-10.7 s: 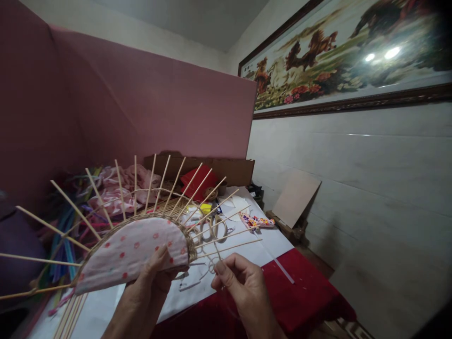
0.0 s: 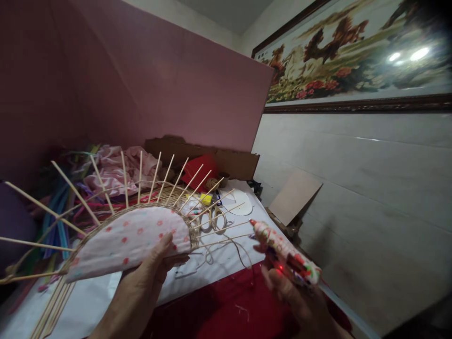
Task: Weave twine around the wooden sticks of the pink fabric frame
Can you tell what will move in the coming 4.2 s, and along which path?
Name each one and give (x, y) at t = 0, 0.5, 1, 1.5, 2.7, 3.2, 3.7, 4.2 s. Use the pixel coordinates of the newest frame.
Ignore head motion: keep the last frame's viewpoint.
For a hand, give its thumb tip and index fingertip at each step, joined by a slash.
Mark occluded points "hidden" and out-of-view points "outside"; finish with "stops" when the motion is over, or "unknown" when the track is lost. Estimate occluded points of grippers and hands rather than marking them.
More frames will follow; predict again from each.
pink dotted fabric frame with wooden sticks: (131, 240) (119, 240) (117, 240) (119, 239) (123, 240) stops
jute twine: (226, 236) (226, 236) (226, 236) (222, 239) (218, 240) stops
floral hot glue gun: (257, 229) (258, 220) (248, 217) (256, 222) stops
left hand: (173, 236)/(174, 241) (168, 229)/(161, 231) (168, 229)/(161, 233) (165, 233)/(162, 236) (166, 233)/(163, 236) (167, 233)/(164, 233) stops

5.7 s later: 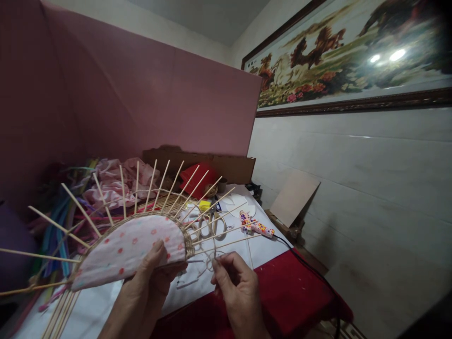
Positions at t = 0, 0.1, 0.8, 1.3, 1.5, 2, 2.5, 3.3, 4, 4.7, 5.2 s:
left hand: (169, 242)/(172, 246) (170, 242)/(172, 246) (172, 243)/(176, 248) (173, 244)/(175, 252) (172, 244)/(177, 253) (173, 243)/(180, 251) (172, 243)/(178, 252) (173, 243)/(179, 252) (173, 243)/(180, 250) stops

